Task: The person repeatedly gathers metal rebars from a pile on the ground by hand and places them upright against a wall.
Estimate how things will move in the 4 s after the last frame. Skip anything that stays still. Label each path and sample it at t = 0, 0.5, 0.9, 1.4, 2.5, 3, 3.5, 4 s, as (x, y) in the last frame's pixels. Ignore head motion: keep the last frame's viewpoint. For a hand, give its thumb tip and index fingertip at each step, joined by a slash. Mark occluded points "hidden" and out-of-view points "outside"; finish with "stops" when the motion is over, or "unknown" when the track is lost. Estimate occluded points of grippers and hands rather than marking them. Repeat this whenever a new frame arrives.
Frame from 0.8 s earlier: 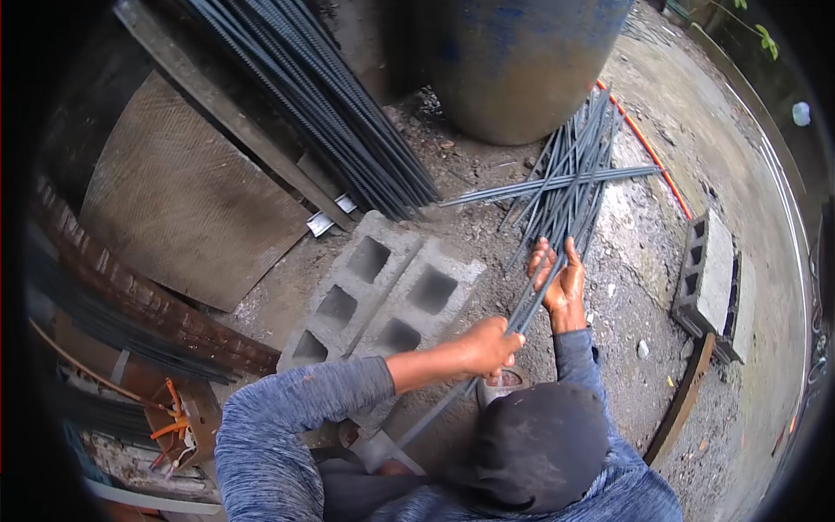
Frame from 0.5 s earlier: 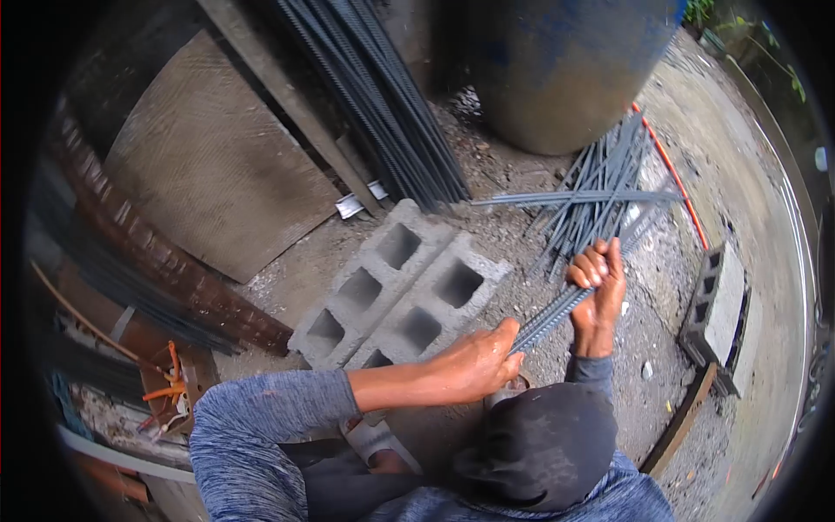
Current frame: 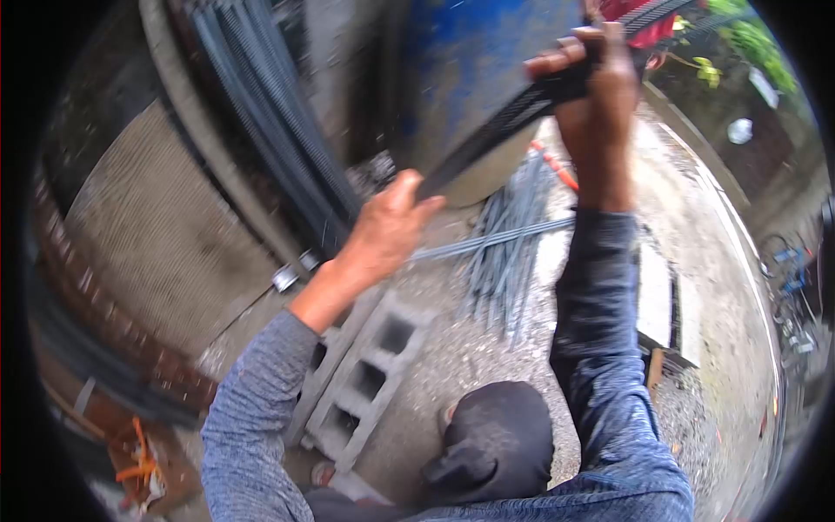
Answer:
bundle of steel rebars: (500, 125) (387, 159) (370, 175) (351, 170) (317, 161) hidden hidden hidden
left hand: (439, 202)/(421, 191) (394, 220)/(381, 217) (384, 210)/(376, 208) (373, 198)/(368, 197) (334, 189)/(328, 187) (342, 177)/(321, 162) (354, 221)/(342, 207) (366, 231)/(356, 219)
right hand: (628, 34)/(581, 33) (362, 69)/(369, 108) (334, 154)/(349, 144) (312, 125)/(332, 149) (305, 148)/(325, 143) (432, 245)/(444, 242) (492, 235)/(524, 243) (476, 241)/(513, 230)

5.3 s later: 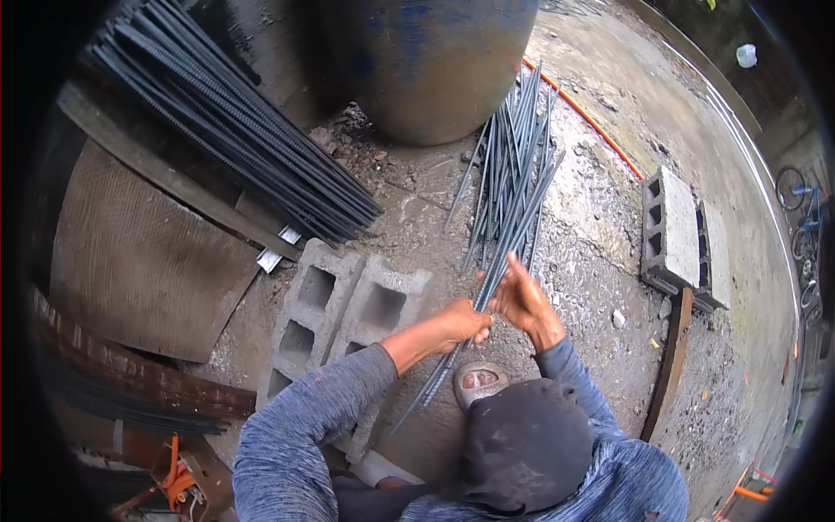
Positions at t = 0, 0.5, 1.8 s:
bundle of steel rebars: (493, 281) (484, 306) (314, 145)
left hand: (496, 316)/(490, 323) (487, 360)/(472, 352) (363, 192)/(357, 184)
right hand: (512, 252)/(491, 268) (535, 190)/(520, 197) (285, 88)/(294, 97)

